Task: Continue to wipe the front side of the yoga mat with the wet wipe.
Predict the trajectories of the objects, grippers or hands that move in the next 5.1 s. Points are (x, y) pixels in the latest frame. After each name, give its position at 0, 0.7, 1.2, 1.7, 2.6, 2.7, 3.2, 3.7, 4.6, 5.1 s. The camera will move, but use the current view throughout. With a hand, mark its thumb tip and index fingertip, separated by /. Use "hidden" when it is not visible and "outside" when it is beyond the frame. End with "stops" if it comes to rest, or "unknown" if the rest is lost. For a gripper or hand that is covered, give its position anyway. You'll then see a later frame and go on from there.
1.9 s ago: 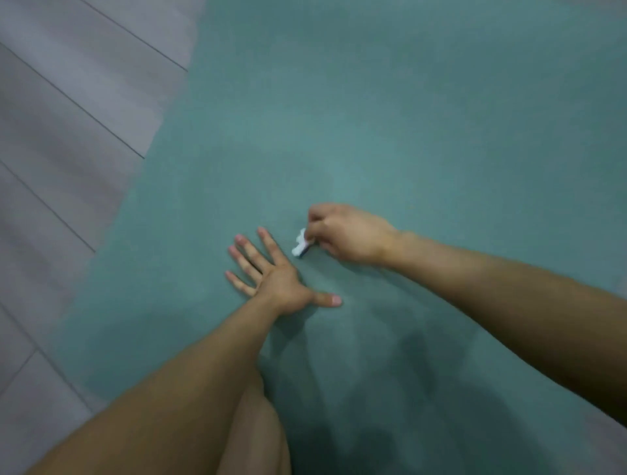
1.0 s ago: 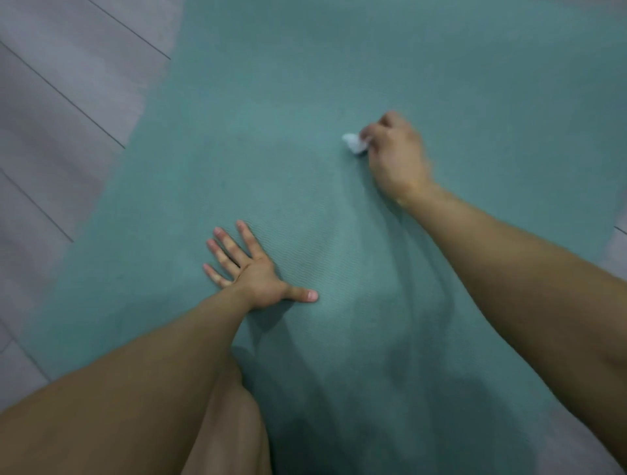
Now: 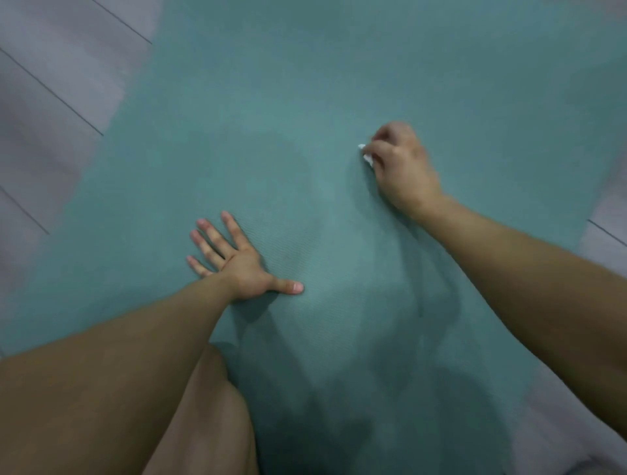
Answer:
crumpled white wet wipe: (366, 155) (333, 240) (337, 227) (363, 221) (457, 173) (430, 224) (421, 322) (473, 358) (475, 359) (473, 302)
left hand: (312, 291)/(225, 216) (309, 286)/(227, 221) (402, 320)/(303, 252) (406, 321)/(307, 250) (410, 321)/(308, 249) (410, 323)/(308, 250) (411, 322)/(307, 250) (404, 321)/(307, 248) (428, 270)/(381, 215) (479, 218)/(395, 147)
right hand: (367, 154)/(368, 156) (339, 240)/(340, 237) (342, 229)/(340, 227) (371, 223)/(365, 221) (471, 170)/(464, 173) (437, 229)/(431, 228) (431, 331)/(420, 327) (491, 362)/(476, 357) (490, 368)/(474, 361) (486, 304)/(471, 298)

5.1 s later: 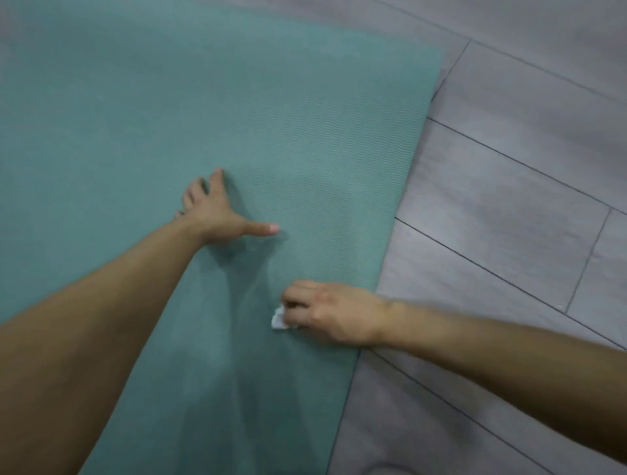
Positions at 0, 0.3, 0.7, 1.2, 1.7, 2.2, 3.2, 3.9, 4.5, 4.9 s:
crumpled white wet wipe: (280, 318) (357, 154) (386, 143) (362, 137) (313, 184) (242, 271) (204, 258) (219, 195) (262, 118) (259, 129)
left hand: (285, 230)/(217, 168) (304, 236)/(225, 173) (305, 236)/(226, 175) (306, 237)/(227, 175) (304, 238)/(224, 174) (193, 212)/(170, 197) (174, 220)/(165, 201) (173, 220)/(165, 200) (176, 222)/(169, 203) (129, 210)/(131, 191)
right hand: (288, 318)/(285, 314) (364, 160)/(363, 161) (394, 136)/(392, 139) (366, 135)/(369, 141) (325, 190)/(323, 191) (256, 274)/(249, 274) (215, 251)/(210, 251) (229, 184)/(233, 187) (260, 117)/(275, 124) (263, 133)/(266, 134)

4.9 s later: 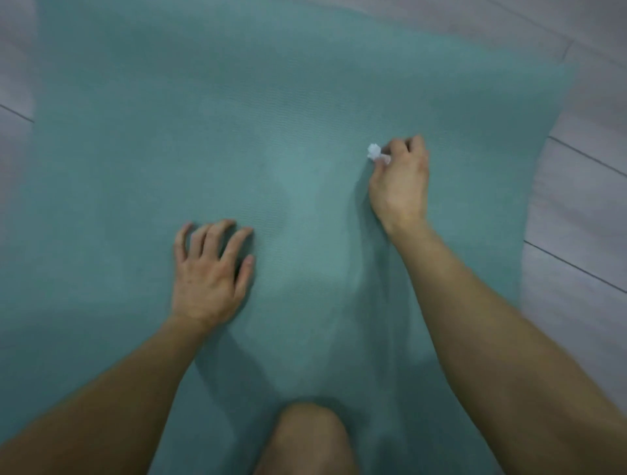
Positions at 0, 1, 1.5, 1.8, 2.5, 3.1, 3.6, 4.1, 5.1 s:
crumpled white wet wipe: (378, 154) (271, 215) (332, 160) (237, 218) (303, 141) (254, 163) (203, 191) (223, 172) (225, 112)
left hand: (246, 252)/(239, 230) (245, 254)/(241, 228) (243, 255)/(229, 226) (242, 254)/(224, 228) (131, 259)/(112, 231) stops
right hand: (387, 160)/(385, 159) (282, 220)/(275, 215) (343, 160)/(345, 159) (249, 230)/(239, 223) (317, 146)/(316, 145) (252, 173)/(259, 165) (231, 192)/(218, 185) (228, 172)/(236, 169) (244, 113)/(245, 112)

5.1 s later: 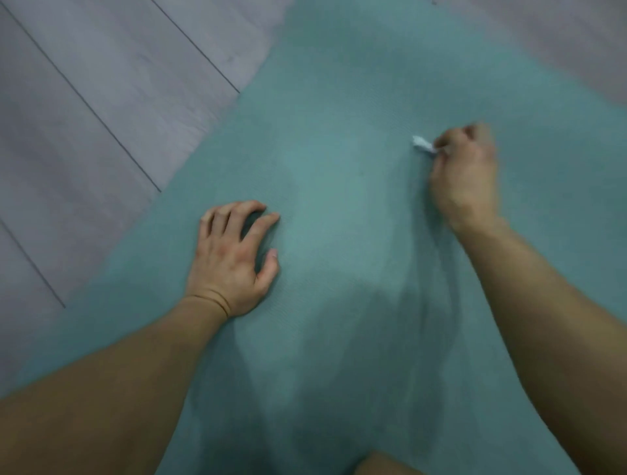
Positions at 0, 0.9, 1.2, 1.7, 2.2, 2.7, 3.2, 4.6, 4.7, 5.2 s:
crumpled white wet wipe: (424, 145) (361, 145) (221, 209) (224, 143) (275, 61) (216, 102) (217, 139) outside outside outside
left hand: (272, 249)/(268, 216) (244, 234)/(239, 202) (226, 225)/(206, 196) (227, 228)/(207, 199) (228, 229)/(208, 198) (227, 230)/(207, 199) (227, 231)/(206, 200) (589, 281)/(582, 254) (600, 282)/(584, 255) (587, 280)/(573, 254)
right hand: (448, 153)/(441, 152) (383, 141)/(378, 141) (233, 224)/(235, 221) (239, 143)/(246, 143) (294, 65)/(297, 73) (229, 105)/(229, 110) (230, 156)/(228, 159) outside outside outside

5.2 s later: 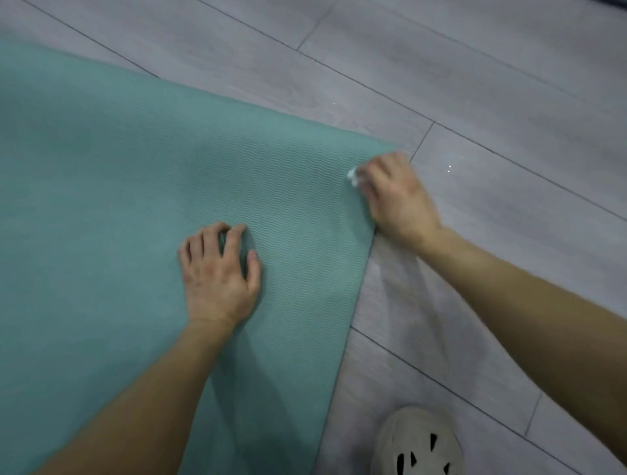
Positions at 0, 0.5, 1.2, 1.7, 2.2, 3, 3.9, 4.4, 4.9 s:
crumpled white wet wipe: (355, 176) (350, 172) (330, 198) (285, 248) (259, 240) (276, 172) (250, 171) (225, 190) (226, 184)
left hand: (249, 250)/(236, 229) (248, 251)/(235, 229) (249, 250)/(235, 230) (248, 250)/(235, 229) (249, 251)/(236, 229) (251, 250)/(238, 229) (242, 260)/(167, 191) stops
right hand: (363, 175)/(361, 172) (357, 165)/(359, 156) (340, 214)/(332, 211) (288, 264)/(287, 263) (262, 256)/(271, 252) (280, 168)/(288, 172) (261, 178)/(260, 167) (230, 199)/(230, 194) (232, 180)/(230, 182)

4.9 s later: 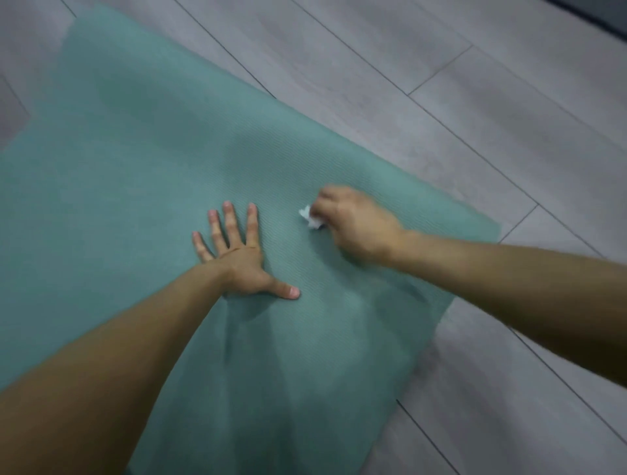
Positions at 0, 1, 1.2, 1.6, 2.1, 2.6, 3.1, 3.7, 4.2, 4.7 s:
crumpled white wet wipe: (312, 216) (306, 191) (391, 164) (289, 162) (275, 182) (276, 166) (264, 129) (245, 131) (225, 129) (198, 144)
left hand: (306, 298)/(251, 205) (305, 298)/(250, 206) (306, 296)/(253, 205) (203, 213)/(206, 187) (198, 210)/(205, 187) (196, 209)/(203, 187) (194, 209)/(203, 186) (195, 210)/(203, 187) (195, 208)/(205, 186) (167, 167)/(172, 149)
right hand: (319, 215)/(315, 215) (327, 191)/(327, 189) (408, 177)/(406, 162) (289, 174)/(298, 177) (284, 189)/(284, 187) (276, 168)/(283, 166) (258, 148)/(256, 145) (247, 138)/(251, 130) (225, 135)/(229, 130) (202, 147)/(203, 146)

